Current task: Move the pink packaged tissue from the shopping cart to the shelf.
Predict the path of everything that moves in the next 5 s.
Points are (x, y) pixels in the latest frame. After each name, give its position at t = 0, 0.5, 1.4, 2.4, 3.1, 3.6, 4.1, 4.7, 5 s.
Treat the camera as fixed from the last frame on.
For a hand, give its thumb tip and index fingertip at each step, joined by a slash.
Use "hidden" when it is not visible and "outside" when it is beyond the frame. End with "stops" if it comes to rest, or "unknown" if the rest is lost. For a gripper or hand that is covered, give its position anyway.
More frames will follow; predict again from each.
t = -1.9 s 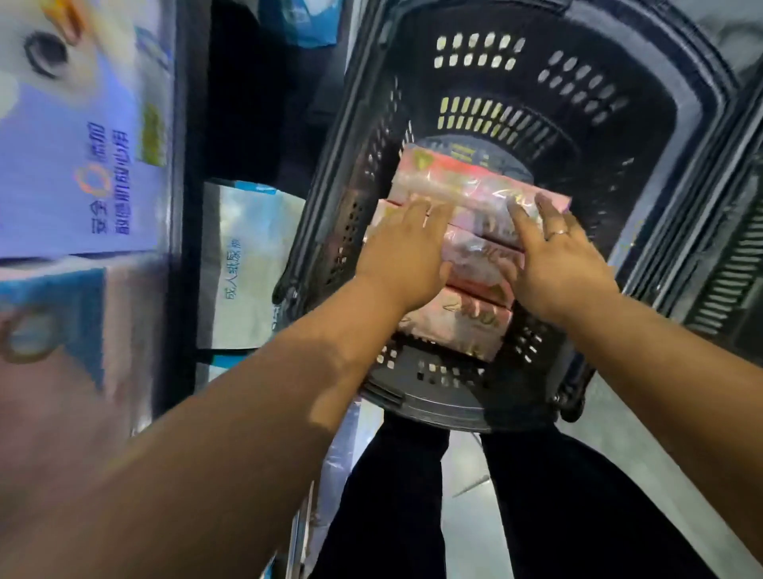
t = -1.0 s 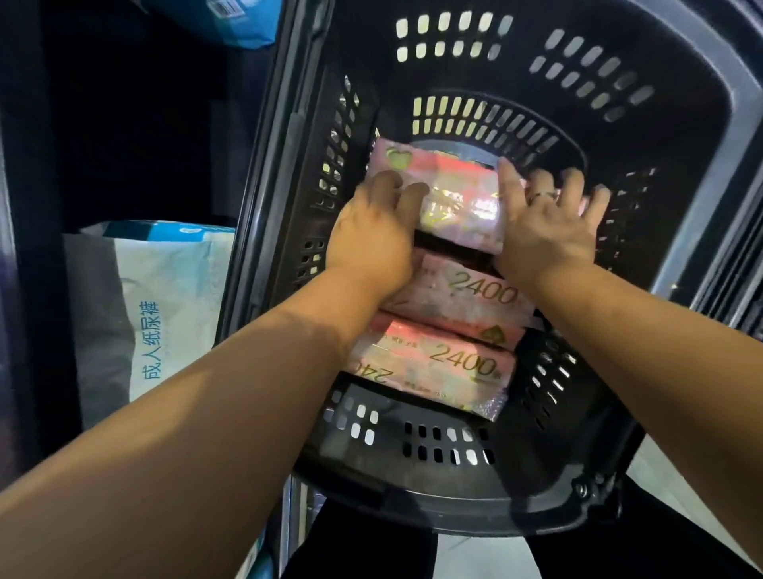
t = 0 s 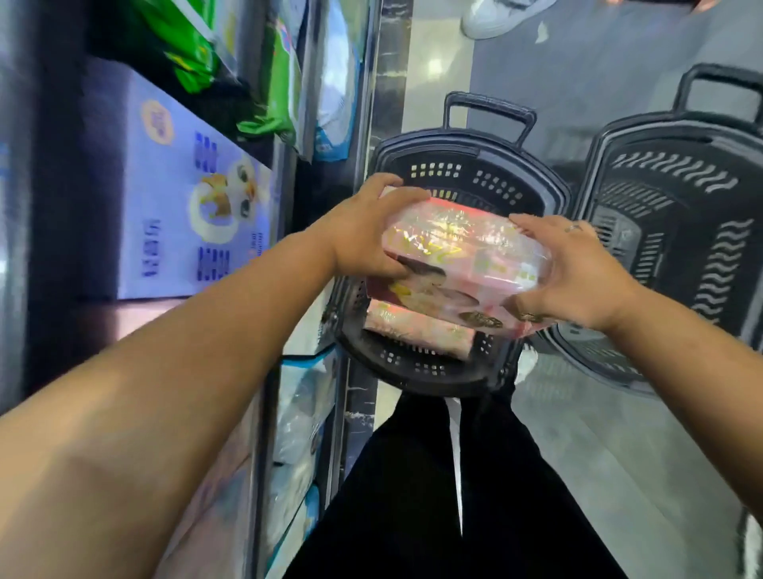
pink tissue pack: (463, 263) (505, 384) hidden hidden hidden hidden hidden hidden hidden
left hand: (410, 280)/(426, 194) (401, 370)/(397, 272) unknown
right hand: (505, 309)/(512, 218) (619, 329)/(705, 177) unknown

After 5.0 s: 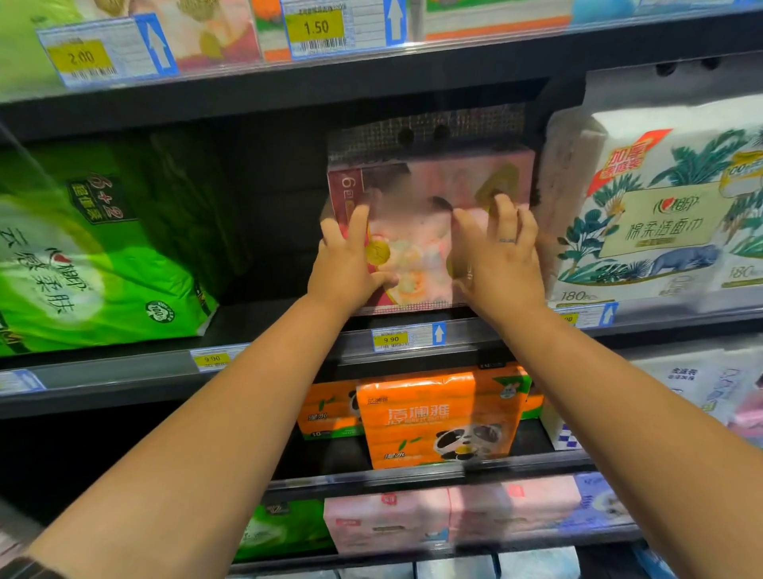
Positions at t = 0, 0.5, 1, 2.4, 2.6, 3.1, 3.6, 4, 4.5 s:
pink tissue pack: (429, 227) (439, 226) (444, 222) hidden hidden hidden hidden hidden hidden
left hand: (399, 275)/(366, 205) (407, 272)/(375, 211) (406, 295)/(390, 239) outside outside outside outside outside outside
right hand: (458, 282)/(461, 213) (475, 275)/(465, 213) (468, 303)/(482, 264) outside outside outside outside outside outside

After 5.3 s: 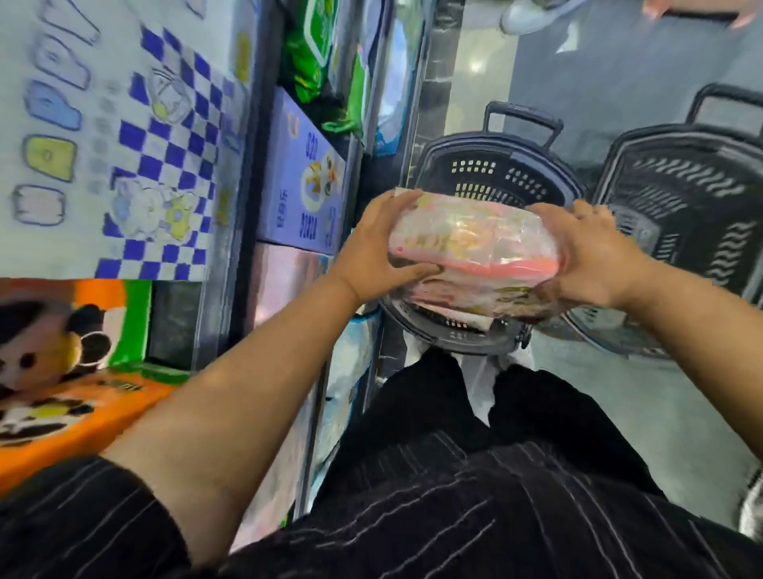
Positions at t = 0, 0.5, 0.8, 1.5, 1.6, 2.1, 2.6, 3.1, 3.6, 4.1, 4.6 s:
pink tissue pack: (475, 254) (502, 320) (443, 433) outside outside hidden hidden hidden hidden hidden hidden
left hand: (437, 262)/(412, 194) (442, 349)/(376, 275) (362, 510)/(255, 452) unknown
right hand: (532, 293)/(523, 209) (588, 308)/(527, 205) (528, 390)/(463, 232) unknown

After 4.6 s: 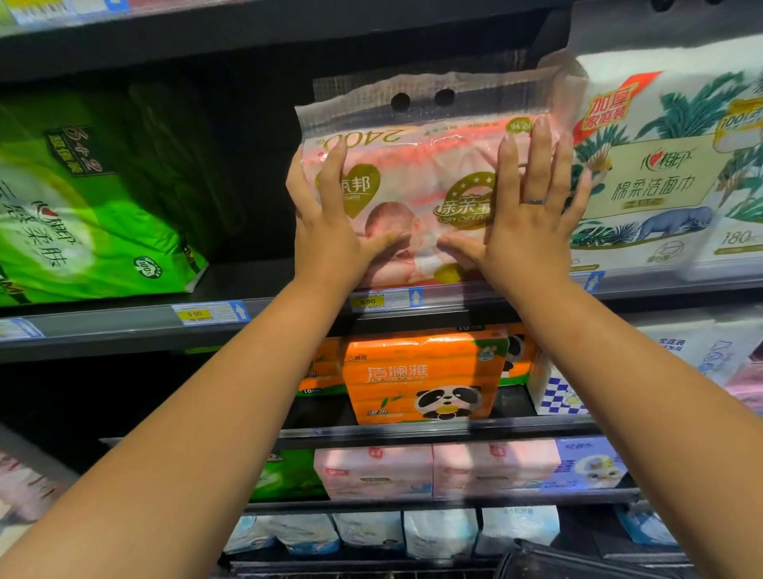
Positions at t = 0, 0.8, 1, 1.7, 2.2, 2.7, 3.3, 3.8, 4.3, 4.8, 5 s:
left hand: (403, 225)/(344, 143) (419, 348)/(394, 267) (434, 443)/(427, 361) outside/(544, 557) outside outside outside outside outside outside/(610, 555) outside/(582, 539)
right hand: (440, 232)/(513, 136) (463, 335)/(503, 280) (474, 432)/(512, 384) outside outside outside outside outside outside outside outside

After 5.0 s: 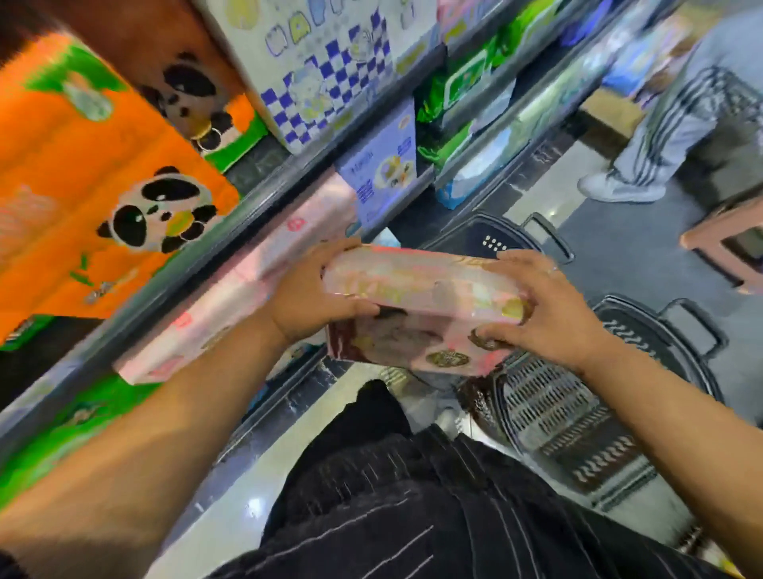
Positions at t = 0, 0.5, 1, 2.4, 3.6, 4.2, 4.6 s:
pink tissue pack: (423, 310) (339, 361) (171, 437) hidden hidden hidden hidden
left hand: (380, 308)/(367, 243) (254, 391)/(223, 315) (30, 458)/outside unknown
right hand: (479, 333)/(483, 266) (409, 380)/(410, 291) (234, 400)/(236, 339) unknown

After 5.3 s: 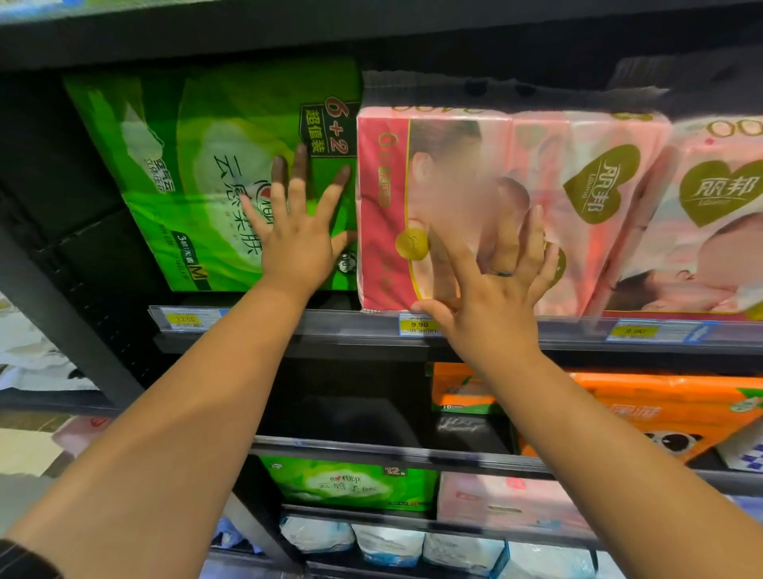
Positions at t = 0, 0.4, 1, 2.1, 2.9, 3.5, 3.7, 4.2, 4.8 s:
left hand: (348, 234)/(336, 181) (347, 231)/(330, 171) (421, 247)/(369, 198) (437, 297)/(425, 286) (341, 231)/(315, 187) (343, 246)/(331, 172) (350, 256)/(325, 171) (349, 259)/(323, 170) (413, 267)/(410, 231)
right hand: (415, 299)/(441, 219) (416, 298)/(443, 220) (510, 287)/(549, 237) (512, 295)/(527, 289) (512, 294)/(531, 284) (378, 288)/(357, 266) (367, 297)/(366, 272) (376, 280)/(380, 265) (514, 280)/(515, 277)

